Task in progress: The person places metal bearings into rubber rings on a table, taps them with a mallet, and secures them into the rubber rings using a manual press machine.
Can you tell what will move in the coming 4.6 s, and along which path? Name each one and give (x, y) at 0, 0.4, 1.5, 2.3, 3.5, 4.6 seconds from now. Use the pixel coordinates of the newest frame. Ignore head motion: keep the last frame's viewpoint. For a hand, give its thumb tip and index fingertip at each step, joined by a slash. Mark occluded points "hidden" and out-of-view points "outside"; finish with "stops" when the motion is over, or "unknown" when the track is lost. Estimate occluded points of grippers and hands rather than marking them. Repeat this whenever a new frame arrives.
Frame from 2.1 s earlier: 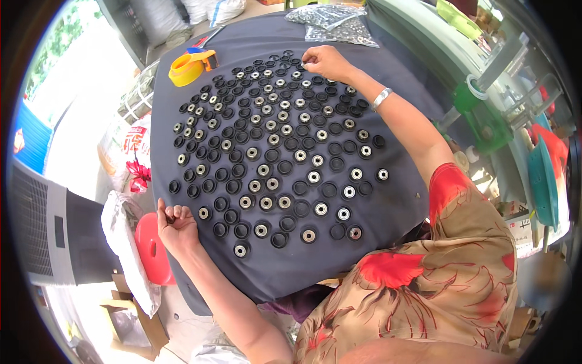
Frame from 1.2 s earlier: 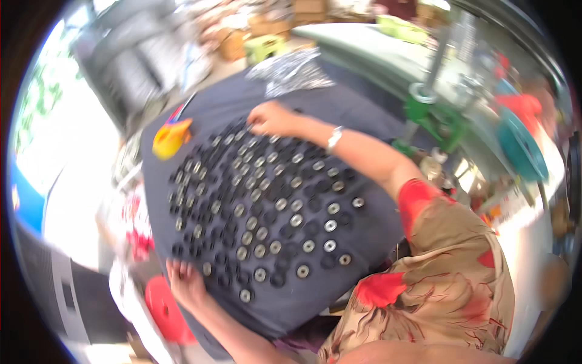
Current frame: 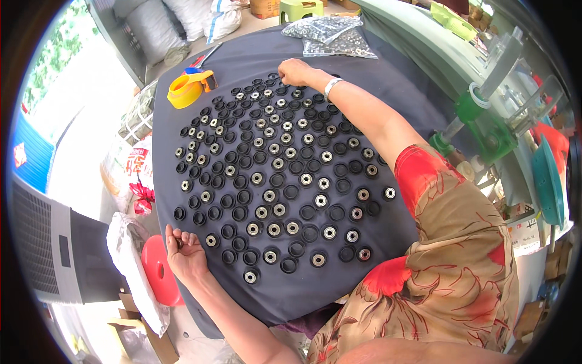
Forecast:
small silver metal bearing: hidden hidden hidden (258, 126) (266, 65) hidden
left hand: (166, 236)/(167, 223) (167, 235)/(168, 222) (158, 236)/(170, 212) (148, 244)/(159, 217) (158, 239)/(166, 227) (161, 243)/(168, 231)
right hand: (284, 81)/(283, 78) (286, 82)/(283, 79) (182, 236)/(181, 230) (260, 132)/(254, 124) (267, 67)/(264, 63) (219, 96)/(215, 95)

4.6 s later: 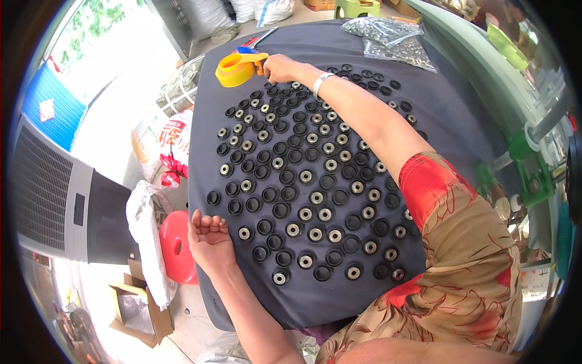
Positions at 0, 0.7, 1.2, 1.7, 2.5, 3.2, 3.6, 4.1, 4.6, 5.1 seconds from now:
right hand: (272, 81)/(268, 78) (271, 82)/(267, 77) (270, 82)/(266, 80) (270, 83)/(268, 79) (268, 75)/(268, 66) (273, 75)/(271, 73) (256, 70)/(261, 67) (261, 73)/(265, 70) (264, 61)/(267, 57) (333, 124)/(335, 125)

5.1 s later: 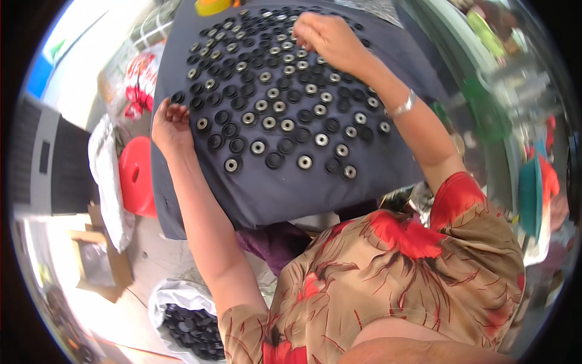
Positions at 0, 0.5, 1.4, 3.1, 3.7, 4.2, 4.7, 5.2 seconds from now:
mallet with orange head and wooden handle: hidden hidden (539, 258) (533, 235) (464, 156) (421, 139) (421, 131) (395, 128)
left hand: (163, 102)/(169, 97) (141, 108)/(145, 111) (196, 156)/(192, 150) (207, 153)/(201, 146) (186, 177)/(172, 172) (195, 179)/(190, 175) (196, 180)/(192, 176) (198, 182)/(193, 179)
right hand: (297, 29)/(299, 34) (436, 159)/(434, 160) (526, 231)/(531, 235) (548, 226)/(547, 226) (445, 169)/(442, 154) (409, 145)/(411, 115) (410, 141)/(411, 111) (385, 136)/(381, 107)

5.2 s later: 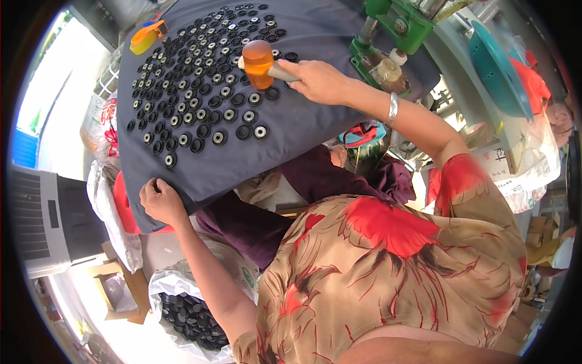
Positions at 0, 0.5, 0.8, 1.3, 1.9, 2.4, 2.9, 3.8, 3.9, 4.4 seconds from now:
mallet with orange head and wooden handle: (280, 72) (267, 71) (285, 68) (280, 69) (280, 69) (281, 70) (282, 61) (272, 87) (266, 95) (261, 99)
right hand: (293, 86)/(280, 62) (281, 90)/(270, 67) (291, 89)/(284, 62) (287, 90)/(280, 62) (287, 91)/(280, 62) (288, 93)/(281, 63) (293, 78)/(273, 52) (288, 100)/(264, 76) (288, 107)/(261, 83) (281, 109)/(254, 88)

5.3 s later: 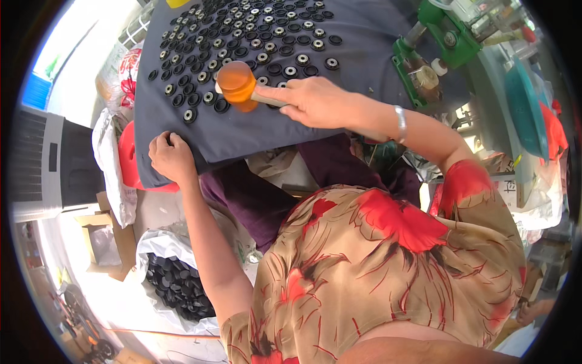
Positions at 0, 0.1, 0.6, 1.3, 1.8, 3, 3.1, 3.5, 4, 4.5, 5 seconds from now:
mallet with orange head and wooden handle: (264, 96) (263, 96) (324, 98) (271, 58) (254, 65) (221, 84) (221, 76) (196, 103) (202, 93) (215, 66) (225, 56)
right hand: (287, 103)/(258, 81) (284, 109)/(256, 91) (344, 115)/(318, 90) (286, 73)/(260, 46) (264, 77)/(242, 58) (236, 93)/(208, 77) (236, 89)/(210, 73) (210, 108)/(180, 96) (214, 100)/(187, 88) (220, 71)/(200, 58) (230, 63)/(210, 45)

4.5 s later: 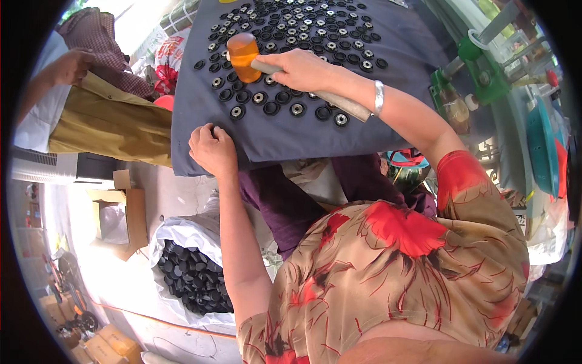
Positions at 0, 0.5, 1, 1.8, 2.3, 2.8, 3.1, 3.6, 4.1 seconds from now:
mallet with orange head and wooden handle: (268, 67) (279, 59) (294, 44) (298, 55) (332, 61) (410, 79) (408, 74) (417, 81) (415, 77)
left hand: (214, 130)/(212, 127) (214, 130)/(211, 127) (213, 130)/(211, 126) (213, 130)/(211, 126) (219, 126)/(219, 126) (214, 128)/(211, 126) (202, 133)/(200, 130) (207, 133)/(204, 129) (208, 129)/(205, 126)
right hand: (273, 74)/(254, 56) (283, 67)/(265, 46) (296, 55)/(283, 33) (304, 65)/(289, 46) (335, 72)/(325, 56) (406, 87)/(404, 75) (407, 80)/(401, 78) (416, 85)/(409, 84) (413, 82)/(406, 82)

